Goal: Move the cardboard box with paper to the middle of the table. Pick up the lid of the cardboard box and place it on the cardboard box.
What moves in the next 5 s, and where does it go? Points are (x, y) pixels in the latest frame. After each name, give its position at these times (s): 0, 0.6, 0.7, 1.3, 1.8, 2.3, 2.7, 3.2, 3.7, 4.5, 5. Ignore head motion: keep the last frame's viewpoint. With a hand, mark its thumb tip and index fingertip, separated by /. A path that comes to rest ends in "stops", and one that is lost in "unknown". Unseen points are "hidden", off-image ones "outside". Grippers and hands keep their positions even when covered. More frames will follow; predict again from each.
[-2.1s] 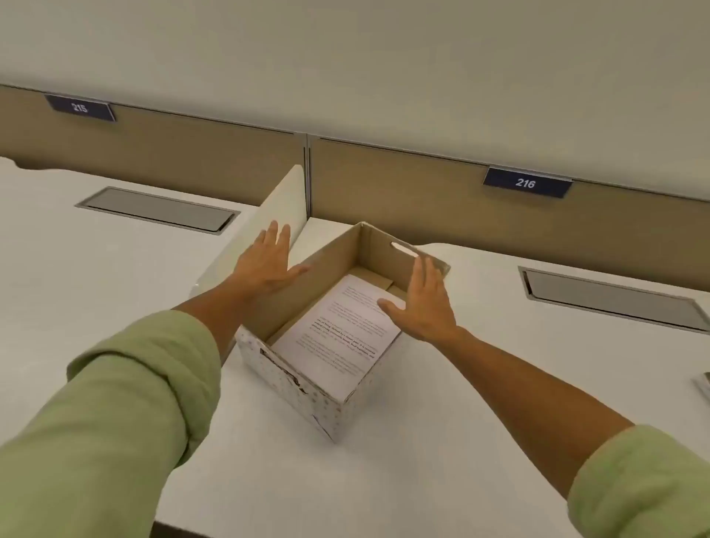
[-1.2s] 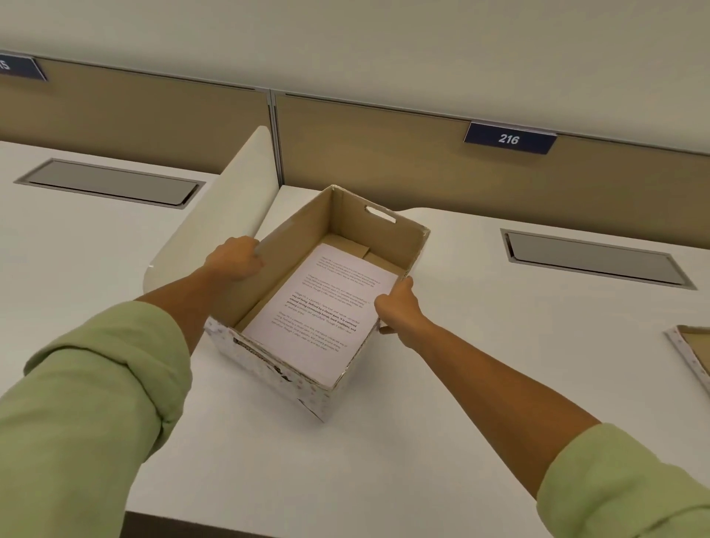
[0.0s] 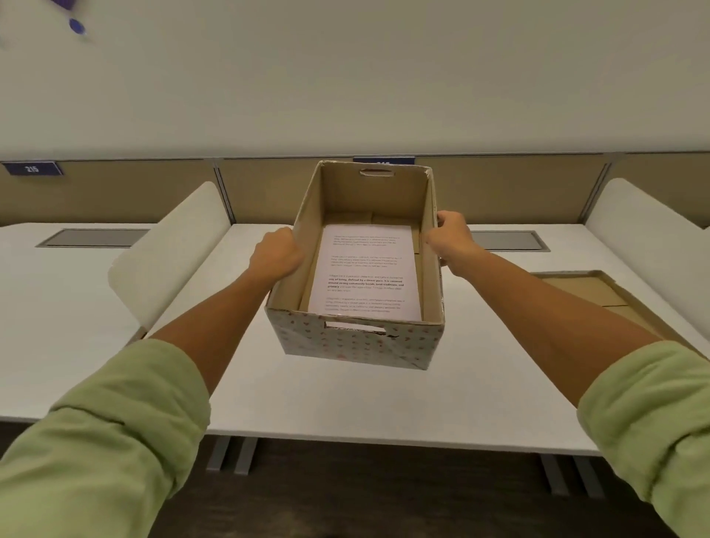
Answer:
cardboard box with paper inside: (361, 270) (412, 299) (413, 307) (409, 323) (411, 323) (393, 325) stops
heart-patterned box lid: (605, 305) (605, 305) (605, 305) (605, 305) (605, 305) (605, 305) (605, 305) (605, 305) (632, 337) (682, 269) (698, 331)
left hand: (306, 242)/(299, 244) (350, 280)/(349, 290) (351, 289)/(353, 300) (351, 309)/(353, 313) (355, 312)/(354, 309) (370, 303)/(345, 287) (466, 289)/(455, 273) (569, 335)/(555, 316) (559, 363)/(541, 345) (569, 376)/(559, 347) (585, 357)/(546, 326)
right hand: (423, 229)/(421, 226) (461, 260)/(460, 262) (459, 270)/(458, 270) (453, 296)/(456, 287) (452, 299)/(466, 282) (457, 289)/(470, 282) (520, 314)/(532, 298) (571, 352)/(588, 329) (582, 369)/(573, 351) (670, 340)/(674, 318) outside

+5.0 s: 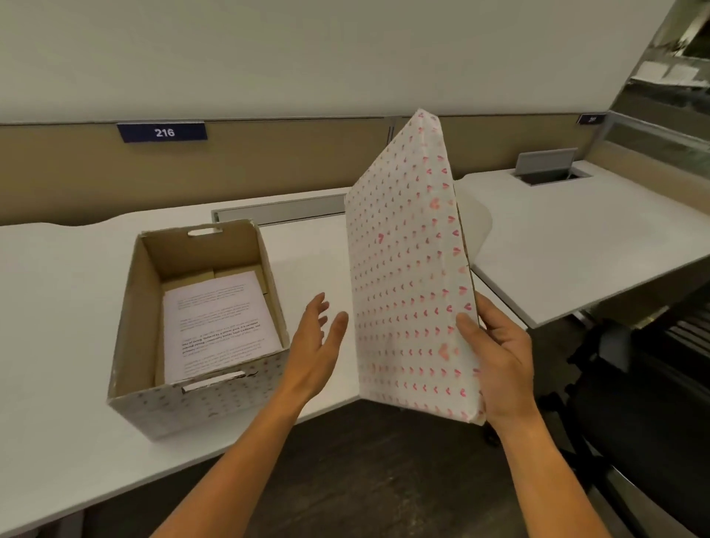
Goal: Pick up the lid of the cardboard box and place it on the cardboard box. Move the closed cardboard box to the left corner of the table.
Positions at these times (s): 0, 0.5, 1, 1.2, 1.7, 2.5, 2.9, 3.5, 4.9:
heart-patterned box lid: (410, 272) (424, 313) (392, 350) (364, 380) (267, 347) (219, 315) (218, 300) (216, 292) (221, 303)
left hand: (348, 314)/(326, 290) (337, 323)/(320, 307) (332, 402)/(269, 365) (299, 420)/(237, 386) (173, 370)/(146, 334) (132, 311)/(118, 300) (141, 294)/(120, 287) (146, 285)/(124, 282) (178, 273)/(159, 257)
right hand: (462, 315)/(451, 290) (552, 361)/(525, 341) (521, 387)/(488, 350) (470, 414)/(452, 350) (338, 346)/(338, 304) (261, 293)/(276, 280) (262, 281)/(272, 273) (264, 274)/(262, 265) (215, 275)/(245, 247)

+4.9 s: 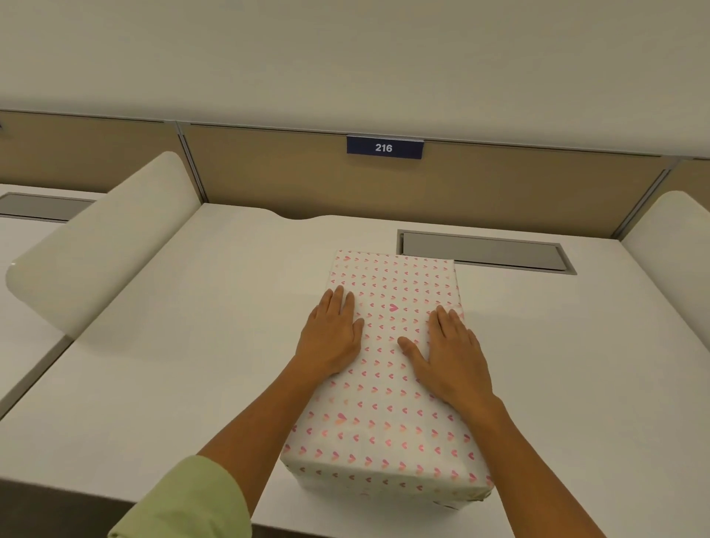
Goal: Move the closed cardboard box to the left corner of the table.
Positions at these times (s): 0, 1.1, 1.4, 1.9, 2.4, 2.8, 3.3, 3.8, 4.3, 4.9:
cardboard box with paper inside: (383, 494) (383, 494) (383, 494) (374, 392) (338, 359) (263, 322) (179, 275) (160, 239) (166, 237) (176, 237)
heart-patterned box lid: (392, 361) (391, 360) (394, 354) (389, 356) (350, 330) (263, 296) (180, 254) (163, 218) (169, 217) (179, 217)
left hand: (362, 317)/(348, 290) (369, 339)/(342, 302) (358, 341)/(320, 304) (351, 340)/(317, 309) (311, 311)/(281, 282) (227, 273)/(204, 248) (146, 232)/(129, 213) (130, 197)/(119, 189) (144, 200)/(134, 196) (159, 203)/(148, 198)
right hand: (401, 338)/(437, 306) (413, 347)/(440, 309) (428, 367)/(458, 329) (419, 378)/(448, 331) (374, 361)/(420, 307) (283, 317)/(325, 269) (193, 269)/(242, 230) (173, 229)/(219, 200) (183, 229)/(222, 204) (195, 229)/(230, 208)

